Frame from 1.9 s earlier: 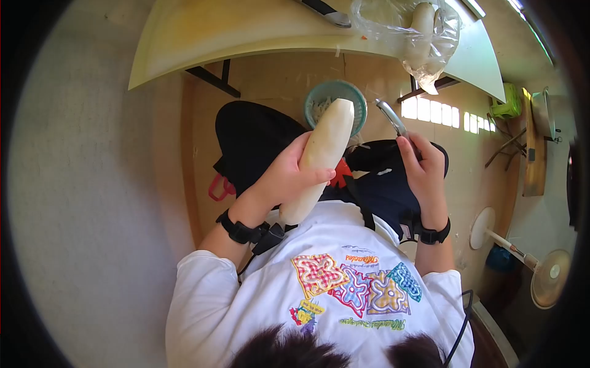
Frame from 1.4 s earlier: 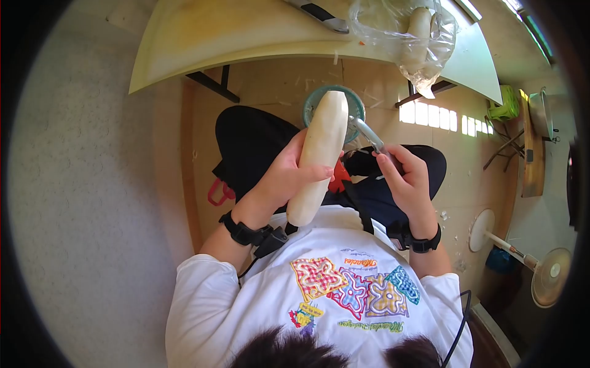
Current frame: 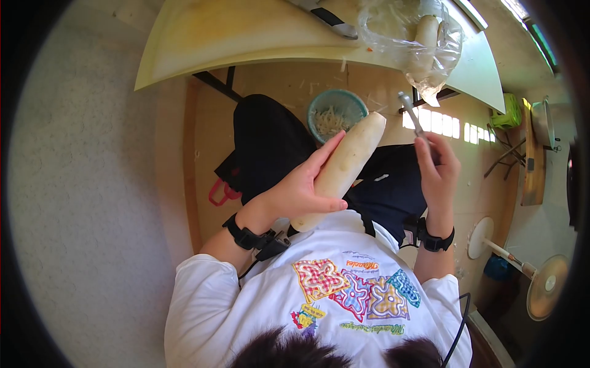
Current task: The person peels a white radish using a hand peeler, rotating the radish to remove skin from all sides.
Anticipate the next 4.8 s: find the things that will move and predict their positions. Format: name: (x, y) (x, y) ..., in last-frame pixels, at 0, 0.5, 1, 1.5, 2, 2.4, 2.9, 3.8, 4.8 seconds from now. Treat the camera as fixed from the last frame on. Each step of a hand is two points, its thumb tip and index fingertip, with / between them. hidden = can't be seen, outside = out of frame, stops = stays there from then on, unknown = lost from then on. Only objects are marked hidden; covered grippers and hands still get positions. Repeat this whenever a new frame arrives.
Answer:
white radish: (340, 171) (340, 174) (339, 178) (337, 180) (340, 170) (337, 165) (337, 171) (352, 194) (338, 167)
metal hand peeler: (419, 128) (363, 186) (365, 178) (370, 169) (405, 144) (366, 176) (369, 170) (397, 140) (367, 177)
left hand: (345, 206)/(343, 131) (344, 206)/(345, 138) (339, 209)/(346, 145) (338, 213)/(344, 149) (342, 207)/(345, 139) (341, 196)/(343, 132) (340, 205)/(344, 138) (340, 233)/(358, 157) (348, 192)/(340, 129)
right hand: (415, 143)/(421, 138) (370, 194)/(373, 182) (373, 186)/(374, 174) (373, 179)/(377, 167) (404, 156)/(401, 156) (373, 185)/(375, 173) (373, 179)/(377, 168) (402, 157)/(404, 155) (372, 188)/(375, 175)

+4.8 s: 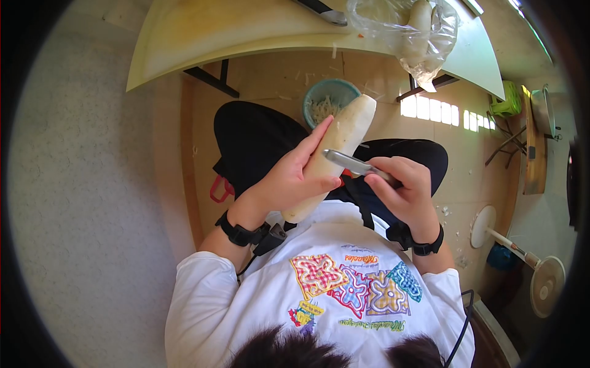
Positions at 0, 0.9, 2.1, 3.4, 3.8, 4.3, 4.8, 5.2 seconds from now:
white radish: (330, 157) (332, 162) (340, 163) (317, 162) (316, 166) (319, 170) (323, 179) (325, 169)
metal hand peeler: (361, 167) (368, 152) (392, 108) (370, 154) (347, 166) (366, 150) (381, 131) (391, 109)
left hand: (342, 183)/(332, 118) (335, 190)/(328, 121) (343, 196)/(340, 122) (329, 190)/(331, 138) (331, 190)/(328, 139) (328, 192)/(329, 142) (325, 204)/(333, 150) (335, 196)/(338, 143)
right hand: (367, 178)/(370, 165) (372, 163)/(377, 152) (369, 137)/(383, 136) (373, 163)/(375, 156) (352, 175)/(358, 163) (368, 157)/(373, 151) (386, 140)/(388, 141) (377, 137)/(378, 130)

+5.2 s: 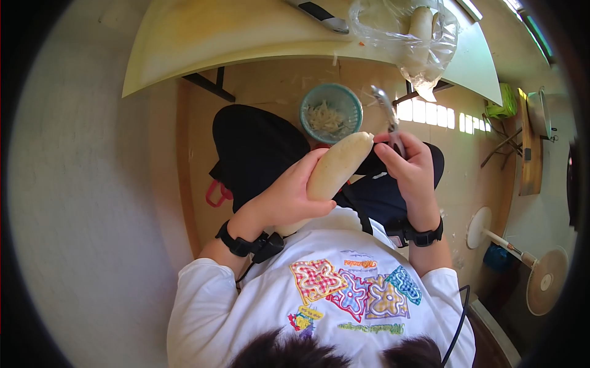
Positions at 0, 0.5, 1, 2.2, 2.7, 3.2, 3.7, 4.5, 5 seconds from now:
white radish: (326, 181) (326, 182) (316, 183) (322, 178) (324, 185) (325, 184) (327, 189) (324, 186) (322, 193)
metal hand peeler: (392, 121) (396, 115) (406, 111) (371, 152) (388, 136) (367, 138) (393, 119) (362, 174) (386, 147)
left hand: (336, 208)/(339, 154) (335, 206)/(338, 155) (331, 195)/(328, 155) (338, 183)/(335, 150) (337, 195)/(335, 155) (343, 191)/(340, 155) (339, 198)/(340, 161) (339, 193)/(341, 159) (336, 201)/(337, 163)
right hand: (378, 149)/(379, 141) (375, 143)/(377, 138) (388, 133)/(391, 130) (374, 163)/(376, 160) (392, 145)/(392, 148) (346, 181)/(369, 129) (376, 141)/(374, 126) (366, 183)/(369, 173) (391, 154)/(391, 153)

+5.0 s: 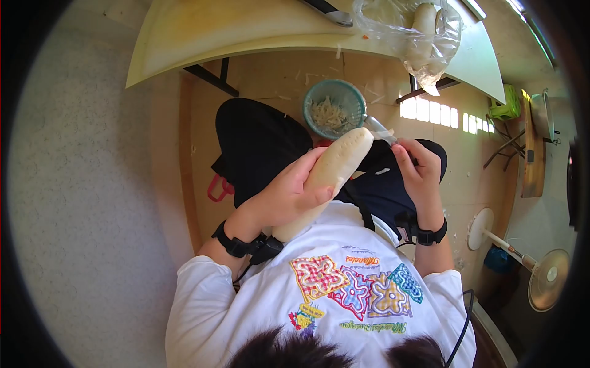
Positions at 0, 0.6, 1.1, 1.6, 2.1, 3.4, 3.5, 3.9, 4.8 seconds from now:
white radish: (324, 182) (328, 169) (318, 167) (318, 167) (319, 162) (324, 177) (325, 177) (324, 176) (332, 173)
metal hand peeler: (389, 138) (352, 152) (392, 117) (400, 122) (354, 160) (383, 143) (384, 143) (383, 140) (400, 108)
left hand: (339, 189)/(340, 152) (348, 177)/(335, 142) (330, 173)/(324, 137) (332, 175)/(325, 134) (334, 169)/(327, 127) (336, 192)/(333, 144) (339, 191)/(334, 143) (336, 191)/(330, 142) (338, 196)/(337, 142)
right hand: (395, 146)/(395, 145) (344, 177)/(351, 173) (383, 137)/(392, 112) (387, 135)/(395, 129) (357, 172)/(361, 157) (383, 156)/(387, 150) (384, 155)/(388, 150) (384, 151)/(387, 150) (387, 136)/(380, 126)

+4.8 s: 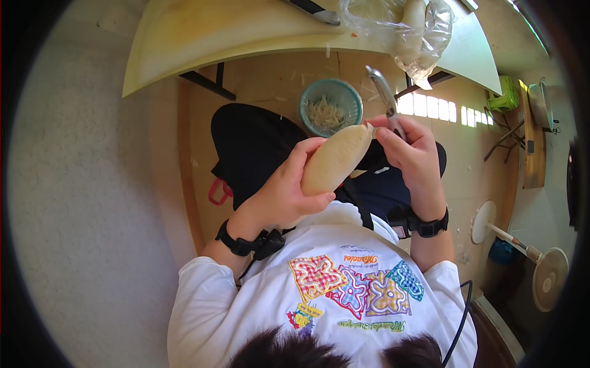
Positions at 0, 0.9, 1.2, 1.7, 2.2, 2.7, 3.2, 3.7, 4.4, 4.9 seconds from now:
white radish: (324, 173) (310, 171) (310, 170) (316, 167) (318, 167) (315, 173) (318, 166) (314, 143) (316, 146) (312, 154)
metal hand peeler: (389, 104) (393, 85) (357, 159) (343, 171) (351, 161) (360, 149) (383, 129) (385, 123) (352, 143) (345, 148)
left hand: (331, 196)/(328, 142) (324, 189)/(312, 135) (328, 185)/(321, 140) (333, 180)/(328, 134) (335, 182)/(330, 136) (331, 188)/(327, 143) (334, 185)/(327, 135) (333, 149)/(316, 108) (331, 154)/(310, 97) (328, 164)/(314, 103)
right hand: (377, 133)/(371, 123) (387, 103)/(390, 89) (362, 168)/(365, 162) (348, 181)/(355, 173) (353, 171)/(362, 163) (364, 159)/(370, 155) (384, 137)/(382, 146) (389, 131)/(381, 142) (355, 153)/(360, 141) (348, 160)/(355, 145)

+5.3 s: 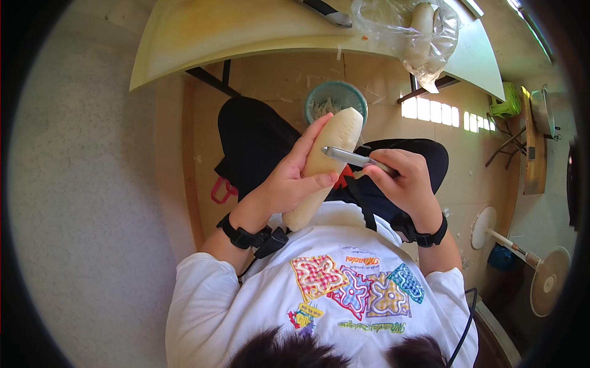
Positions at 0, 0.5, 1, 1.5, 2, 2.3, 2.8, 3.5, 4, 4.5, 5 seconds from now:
white radish: (323, 166) (328, 174) (328, 168) (329, 164) (326, 171) (323, 170) (324, 171) (325, 165) (328, 174) (325, 167) (328, 178)
metal hand peeler: (361, 161) (369, 163) (397, 117) (362, 166) (363, 159) (361, 157) (400, 129) (357, 167) (395, 119) (360, 171) (386, 131)
left hand: (338, 175)/(328, 114) (346, 182)/(340, 124) (345, 177)/(341, 121) (345, 169)/(337, 120) (341, 183)/(337, 134) (337, 180)/(331, 130) (339, 186)/(335, 133) (337, 178)/(332, 124) (339, 189)/(338, 137) (340, 176)/(333, 127) (339, 197)/(341, 140)
right hand: (363, 172)/(369, 159) (370, 174)/(376, 166) (400, 132)/(397, 138) (366, 175)/(370, 169) (365, 170)/(372, 161) (364, 167)/(372, 158) (401, 139)/(399, 148) (368, 171)/(369, 164) (403, 130)/(399, 131) (364, 182)/(372, 174) (387, 143)/(392, 142)

